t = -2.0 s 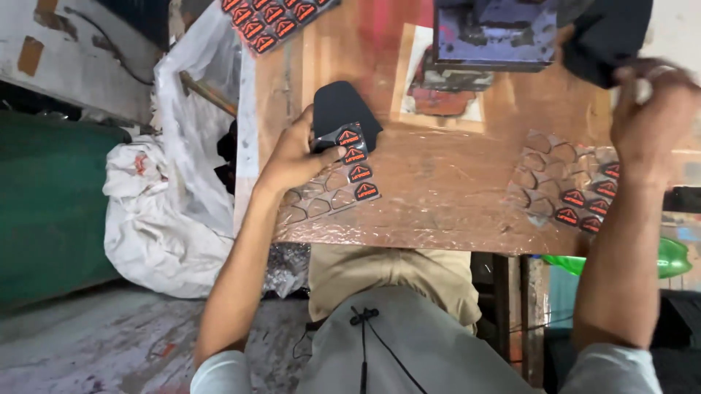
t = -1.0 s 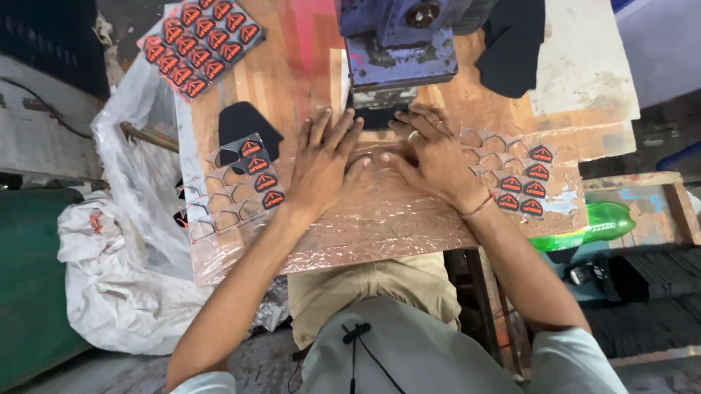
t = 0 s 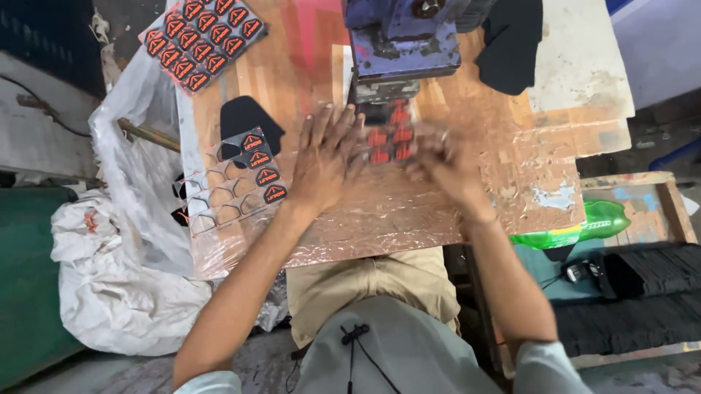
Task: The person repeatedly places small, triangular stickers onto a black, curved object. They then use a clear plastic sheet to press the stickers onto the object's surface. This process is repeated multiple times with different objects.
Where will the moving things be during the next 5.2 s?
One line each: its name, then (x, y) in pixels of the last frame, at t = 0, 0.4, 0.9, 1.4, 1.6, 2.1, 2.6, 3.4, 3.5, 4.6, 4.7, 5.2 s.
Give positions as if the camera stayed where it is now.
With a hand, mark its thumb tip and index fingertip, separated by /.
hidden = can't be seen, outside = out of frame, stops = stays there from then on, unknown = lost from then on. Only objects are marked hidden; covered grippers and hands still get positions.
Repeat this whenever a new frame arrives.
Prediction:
clear plastic sheet with orange-and-black stickers: (233, 184) (233, 184) (233, 184) (233, 184) (199, 202) (331, 219) (362, 232) (494, 173) (506, 173) stops
clear plastic sheet with orange-and-black stickers: (372, 137) (365, 91) (365, 98) (363, 96) (363, 96) (363, 96) (363, 96) (370, 91) (371, 90) (234, 161) stops
black curved fabric piece: (250, 129) (250, 129) (250, 129) (250, 129) (193, 148) (344, 164) (326, 172) hidden hidden hidden hidden hidden
left hand: (362, 157)/(360, 114) (366, 153)/(359, 113) (367, 154)/(362, 112) (313, 138)/(295, 128) (208, 162)/(186, 151) (345, 157)/(349, 173) (336, 179)/(324, 136) (372, 141)/(347, 92) (369, 124)/(365, 94) (364, 146)/(350, 101) (369, 144)/(359, 101) (365, 147)/(357, 109)
right hand: (414, 149)/(408, 127) (413, 108)/(419, 89) (415, 110)/(420, 91) (427, 144)/(429, 120) (444, 183)/(443, 169) (363, 180)/(363, 166) (426, 215)/(425, 205) (544, 145)/(550, 133) (556, 139)/(575, 116) (393, 152)/(399, 114) (399, 148)/(400, 110) (421, 161)/(430, 140)

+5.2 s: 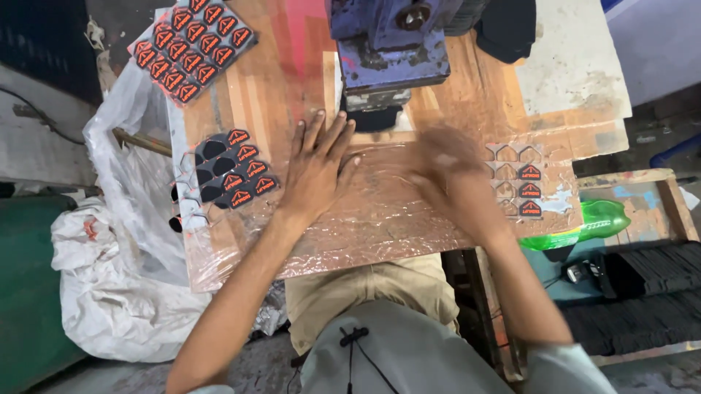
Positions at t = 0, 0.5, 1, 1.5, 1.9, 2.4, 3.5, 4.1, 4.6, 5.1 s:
clear plastic sheet with orange-and-black stickers: (502, 182) (455, 199) (349, 123) (343, 128) (343, 125) (340, 129) (340, 129) (340, 129) (354, 118) (299, 178)
clear plastic sheet with orange-and-black stickers: (226, 177) (226, 177) (226, 177) (226, 177) (226, 177) (226, 177) (347, 333) (470, 155) (503, 166) (499, 170)
black curved fabric piece: (226, 171) (226, 171) (226, 171) (226, 171) (226, 171) (226, 171) (345, 193) (164, 191) hidden hidden
black curved fabric piece: (375, 118) (375, 118) (375, 118) (375, 118) (375, 118) (375, 118) (375, 118) (375, 118) (379, 108) (315, 137)
left hand: (357, 160)/(349, 122) (355, 161)/(349, 124) (361, 163)/(353, 123) (361, 164)/(357, 124) (360, 163)/(357, 122) (284, 169)/(260, 130) (346, 159)/(341, 178) (193, 187)/(175, 158) (384, 112)/(363, 56) (319, 171)/(309, 114)
right hand: (414, 174)/(423, 152) (494, 212)/(489, 196) (396, 133)/(401, 111) (388, 140)/(392, 122) (389, 141)/(392, 123) (418, 182)/(418, 167) (385, 303)/(380, 295) (511, 166)/(516, 159) (538, 158)/(557, 138) (510, 52)/(516, 33)

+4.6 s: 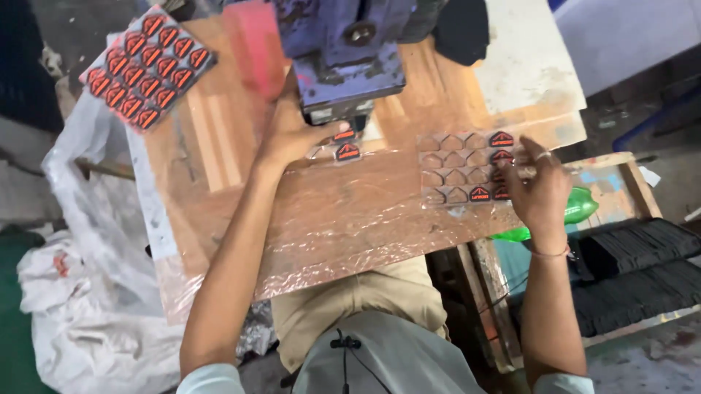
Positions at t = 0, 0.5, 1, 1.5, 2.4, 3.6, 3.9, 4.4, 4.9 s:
clear plastic sheet with orange-and-black stickers: (320, 134) (268, 198) (194, 229) (195, 213) stops
clear plastic sheet with orange-and-black stickers: (469, 169) (465, 174) (465, 174) (465, 174) (456, 201) (320, 102) (321, 103) (324, 98) (313, 103)
black curved fabric piece: (343, 123) (281, 157) (208, 189) (212, 178) (212, 178) (212, 178) (212, 178) (212, 178) (206, 181)
black curved fabric piece: (461, 35) (457, 38) (346, 204) (341, 130) stops
left hand: (348, 126)/(322, 72) (288, 190)/(273, 134) (219, 221)/(201, 170) (336, 167)/(321, 127) (335, 176)/(328, 139) (340, 171)/(323, 129) (344, 172)/(321, 130) (346, 171)/(324, 128) (209, 194)/(130, 152)
right hand: (502, 158)/(518, 137) (467, 57)/(471, 39) (372, 270)/(374, 223) (357, 169)/(363, 123) (507, 202)/(503, 189) (380, 105)/(381, 109) (381, 105)/(384, 109) (383, 105)/(384, 108) (420, 167)/(416, 154)

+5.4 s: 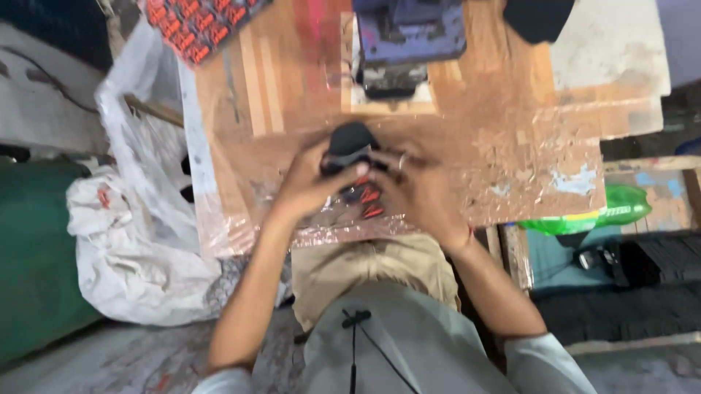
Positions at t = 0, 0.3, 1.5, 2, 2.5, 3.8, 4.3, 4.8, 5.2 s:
clear plastic sheet with orange-and-black stickers: (337, 195) (328, 190) (515, 152) (524, 150) (524, 150) (514, 175) (367, 75) (362, 75) (360, 74)
clear plastic sheet with orange-and-black stickers: (361, 55) (361, 55) (357, 53) (364, 150) (230, 121) (236, 119) stops
black curved fabric piece: (391, 88) (391, 88) (391, 88) (380, 164) (243, 129) (249, 128) stops
black curved fabric piece: (538, 13) (538, 13) (538, 13) outside (393, 98) (393, 81) stops
left hand: (357, 167)/(348, 138) (361, 140)/(362, 134) (371, 100)/(367, 65) (342, 191)/(360, 163) (349, 146)/(323, 88) (372, 129)/(367, 89) (379, 129)/(374, 84) (376, 128)/(370, 89) (376, 124)/(366, 86)
right hand: (372, 175)/(373, 152) (367, 195)/(367, 191) (572, 128)/(576, 120) (535, 26)/(539, 29) (395, 171)/(410, 117) (515, 193)/(520, 170) (416, 85)/(414, 74) (412, 84)/(414, 76) (410, 85)/(409, 82)

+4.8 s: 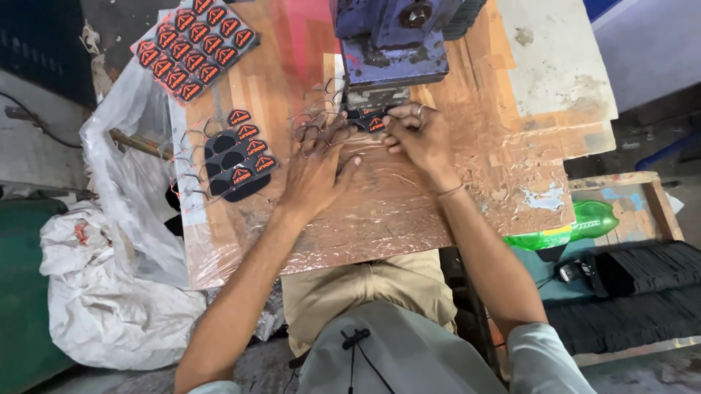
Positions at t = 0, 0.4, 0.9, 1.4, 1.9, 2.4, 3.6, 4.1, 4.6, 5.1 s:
clear plastic sheet with orange-and-black stickers: (342, 113) (340, 112) (340, 112) (333, 108) (334, 109) (329, 107) (329, 107) (329, 107) (335, 96) (324, 108)
clear plastic sheet with orange-and-black stickers: (222, 159) (222, 159) (222, 159) (222, 159) (222, 159) (170, 183) (473, 155) (479, 149) (470, 149) (468, 150)
black curved fabric piece: (235, 165) (235, 165) (235, 165) (235, 165) (235, 165) (186, 194) (276, 169) hidden hidden hidden
left hand: (357, 160)/(350, 125) (357, 158)/(347, 123) (359, 158)/(356, 123) (358, 160)/(349, 123) (358, 156)/(349, 119) (185, 176)/(158, 156) (315, 199)/(323, 184) (342, 163)/(315, 115) (338, 134)/(344, 120) (347, 141)/(365, 124)
right hand: (388, 119)/(390, 112) (386, 120)/(386, 118) (386, 120)/(386, 116) (380, 125)/(384, 117) (382, 125)/(385, 117) (430, 204)/(425, 190) (509, 171)/(508, 164) (516, 159)/(518, 152) (509, 153)/(513, 146) (507, 156)/(512, 150)

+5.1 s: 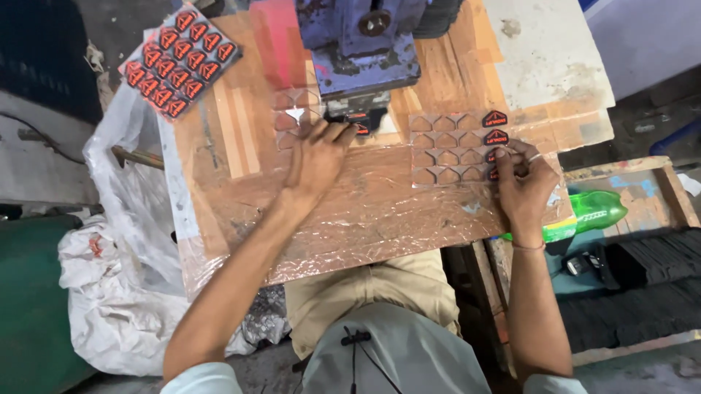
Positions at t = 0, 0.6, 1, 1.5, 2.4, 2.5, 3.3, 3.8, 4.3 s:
clear plastic sheet with orange-and-black stickers: (318, 114) (207, 194) stops
clear plastic sheet with orange-and-black stickers: (460, 149) (481, 159) (481, 159) (481, 159) (481, 159) (481, 159) (471, 155) (422, 159) (328, 144)
black curved fabric piece: (356, 120) (227, 174) stops
tall stack of black fabric pieces: (438, 17) (438, 17) outside (549, 2) (518, 33) stops
left hand: (338, 146)/(354, 128) (448, 170)/(412, 97) outside (504, 114)/(473, 69) (331, 165)/(302, 119) (343, 156)/(325, 111) (344, 165)/(326, 122) (344, 167)/(328, 124) (337, 163)/(334, 125)
right hand: (501, 152)/(507, 146) outside outside (565, 11)/outside (361, 181)/(370, 130) (359, 165)/(366, 117) (453, 147)/(506, 115) (461, 165)/(458, 152) (373, 143)/(375, 120)

